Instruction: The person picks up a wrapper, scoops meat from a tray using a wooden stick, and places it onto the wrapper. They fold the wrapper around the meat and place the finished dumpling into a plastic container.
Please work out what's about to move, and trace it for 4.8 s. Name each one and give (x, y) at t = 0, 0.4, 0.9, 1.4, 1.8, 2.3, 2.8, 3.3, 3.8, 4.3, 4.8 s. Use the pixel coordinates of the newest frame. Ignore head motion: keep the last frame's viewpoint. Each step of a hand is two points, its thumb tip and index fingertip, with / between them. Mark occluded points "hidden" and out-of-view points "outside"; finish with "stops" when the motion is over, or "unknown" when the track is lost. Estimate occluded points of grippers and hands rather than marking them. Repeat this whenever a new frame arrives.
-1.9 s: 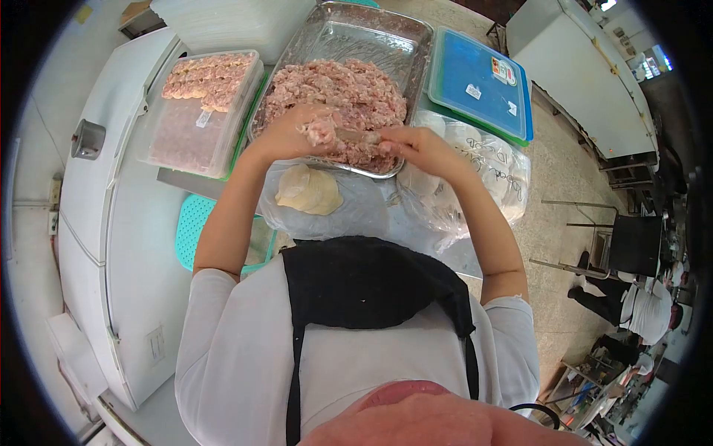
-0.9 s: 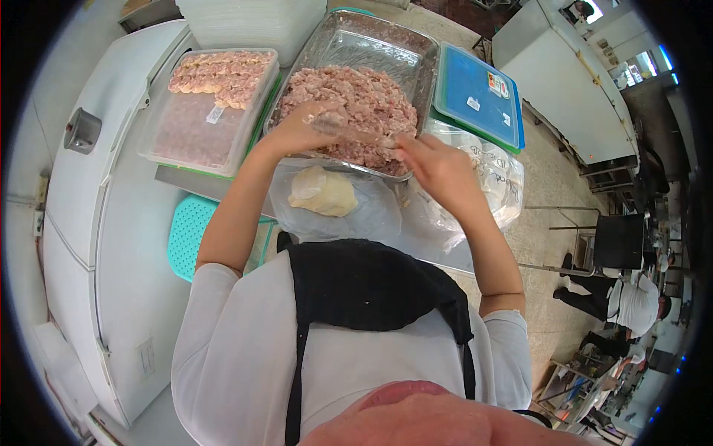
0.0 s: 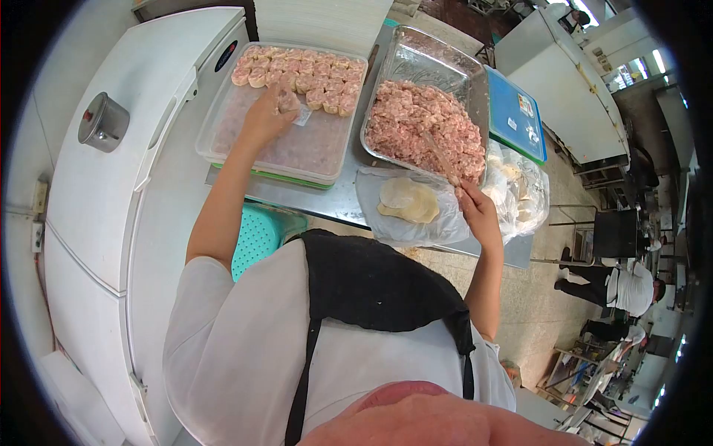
flat wooden stick: (443, 163) (454, 168) (464, 179) (459, 178) (462, 173) (405, 146) (455, 132) (466, 145) (503, 142) (480, 153) (486, 138)
dumpling wrapper with meat filling: hidden hidden (414, 197) (415, 202) (405, 176) (392, 195) (424, 135) (441, 124) (479, 132) (469, 148) (464, 141)
left hand: (294, 114)/(281, 79) (305, 101)/(299, 63) (408, 186)/(408, 174) (405, 193)/(400, 190) (395, 164)/(394, 163) (391, 179)/(397, 180) (413, 114)/(423, 115) (410, 90)/(435, 98) (475, 121)/(464, 102) (471, 157)/(467, 140) (469, 156)/(458, 128)
right hand: (456, 190)/(455, 182) (471, 183)/(469, 181) (480, 182)/(481, 183) (470, 184)/(470, 186) (474, 173)/(474, 175) (424, 143)/(427, 146) (460, 143)/(452, 152) (486, 166)/(488, 160) (515, 156)/(504, 154) (499, 163)/(491, 156) (505, 156)/(499, 150)

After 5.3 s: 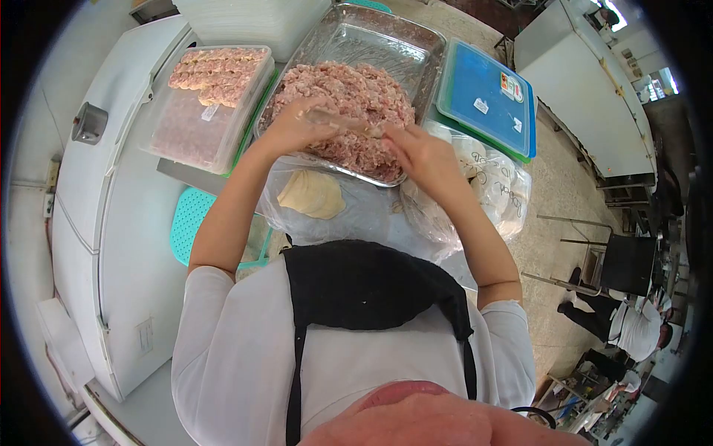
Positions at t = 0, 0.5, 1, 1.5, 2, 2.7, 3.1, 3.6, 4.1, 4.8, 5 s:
flat wooden stick: (348, 124) (383, 132) (379, 110) (301, 124) (230, 119) (306, 144) (325, 165) (352, 168) (366, 161) (339, 161) (354, 158)
dumpling wrapper with meat filling: (319, 116) (331, 122) (325, 115) (287, 118) (212, 116) (194, 96) (187, 97) (197, 97) stops
left hand: (338, 126)/(336, 111) (351, 136)/(353, 100) (341, 135)/(338, 105) (295, 143)/(305, 109) (211, 134)/(217, 103) (196, 100)/(186, 72) (191, 99)/(184, 73) (242, 138)/(242, 115) (288, 180)/(285, 164) (288, 174)/(292, 170) (272, 156)/(281, 156)
right hand: (392, 144)/(392, 127) (411, 145)/(405, 138) (422, 135)/(420, 122) (349, 146)/(355, 127) (252, 136)/(264, 121) (308, 178)/(317, 172) (339, 179)/(349, 184) (369, 173)/(376, 173) (384, 162)/(387, 163) (354, 168)/(360, 170) (372, 164)/(378, 168)

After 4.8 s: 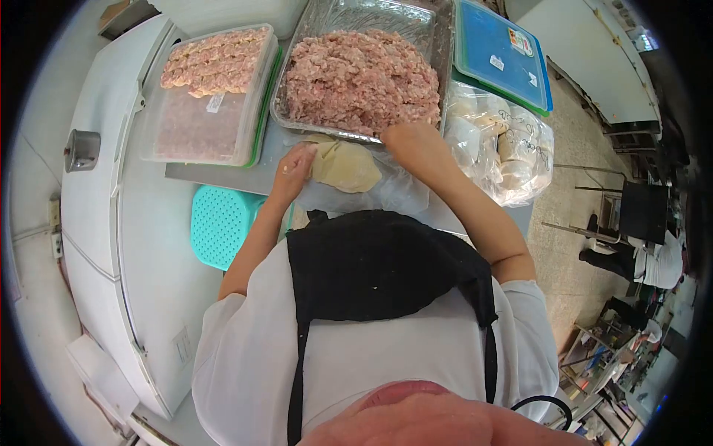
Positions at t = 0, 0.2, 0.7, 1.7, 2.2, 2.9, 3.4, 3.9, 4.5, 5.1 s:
flat wooden stick: (373, 132) (388, 127) (358, 126) (359, 90) (415, 90) (383, 101) (397, 103) (406, 114) (402, 97) (387, 99)
dumpling wrapper with meat filling: (321, 155) (308, 146) (316, 159) (323, 74) (351, 70) (339, 96) (355, 95) (361, 81) (361, 85) (349, 98)
left hand: (317, 153)/(319, 148) (299, 136)/(307, 134) (322, 150)/(332, 138) (275, 46)/(320, 43) (344, 55)/(346, 28) (366, 101)/(356, 88) (374, 110)/(369, 76) (375, 91)/(364, 37) (375, 98)/(373, 60) (370, 108)/(353, 88)
right hand: (391, 137)/(396, 138) (408, 130)/(414, 134) (383, 127)/(395, 129) (397, 114)/(397, 101) (444, 96)/(438, 91) (432, 115)/(426, 99) (450, 121)/(441, 107) (436, 120)/(426, 139) (438, 116)/(429, 122) (429, 116)/(422, 101)

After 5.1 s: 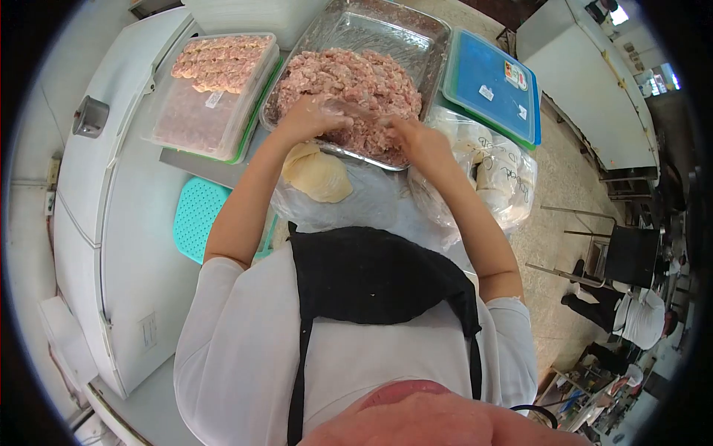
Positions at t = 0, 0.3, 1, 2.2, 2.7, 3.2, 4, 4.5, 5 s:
flat wooden stick: (362, 114) (385, 104) (225, 96) (332, 141) (377, 157) (391, 149) (349, 139) (351, 136) (337, 122)
dumpling wrapper with meat filling: (330, 110) (305, 102) (212, 106) (190, 85) stops
dumpling wrapper with meat filling: hidden hidden hidden hidden (305, 157) (304, 164) (285, 154) (277, 152) (281, 131)
left hand: (345, 121)/(336, 102) (325, 119)/(323, 72) (213, 127)/(219, 100) (192, 88)/(189, 59) (298, 160)/(301, 149) (303, 164)/(300, 152) (277, 142)/(285, 140) (278, 136)/(290, 142) (273, 113)/(290, 108)
right hand: (400, 134)/(397, 119) (417, 131)/(421, 123) (247, 119)/(256, 101) (340, 155)/(357, 159) (398, 161)/(403, 165) (407, 150)/(411, 152) (365, 139)/(373, 143) (366, 137)/(379, 144) (346, 127)/(353, 137)

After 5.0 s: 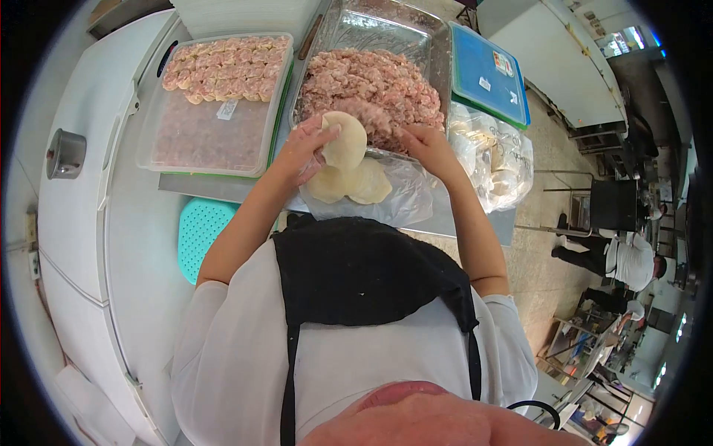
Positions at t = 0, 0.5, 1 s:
flat wooden stick: (387, 126) (396, 93) (405, 111)
dumpling wrapper with meat filling: (343, 139) (377, 72) (366, 92)
left hand: (336, 122)/(346, 115) (314, 47)/(369, 47) (330, 58)/(361, 63)
right hand: (399, 131)/(401, 140) (411, 115)/(412, 98) (441, 134)/(437, 117)

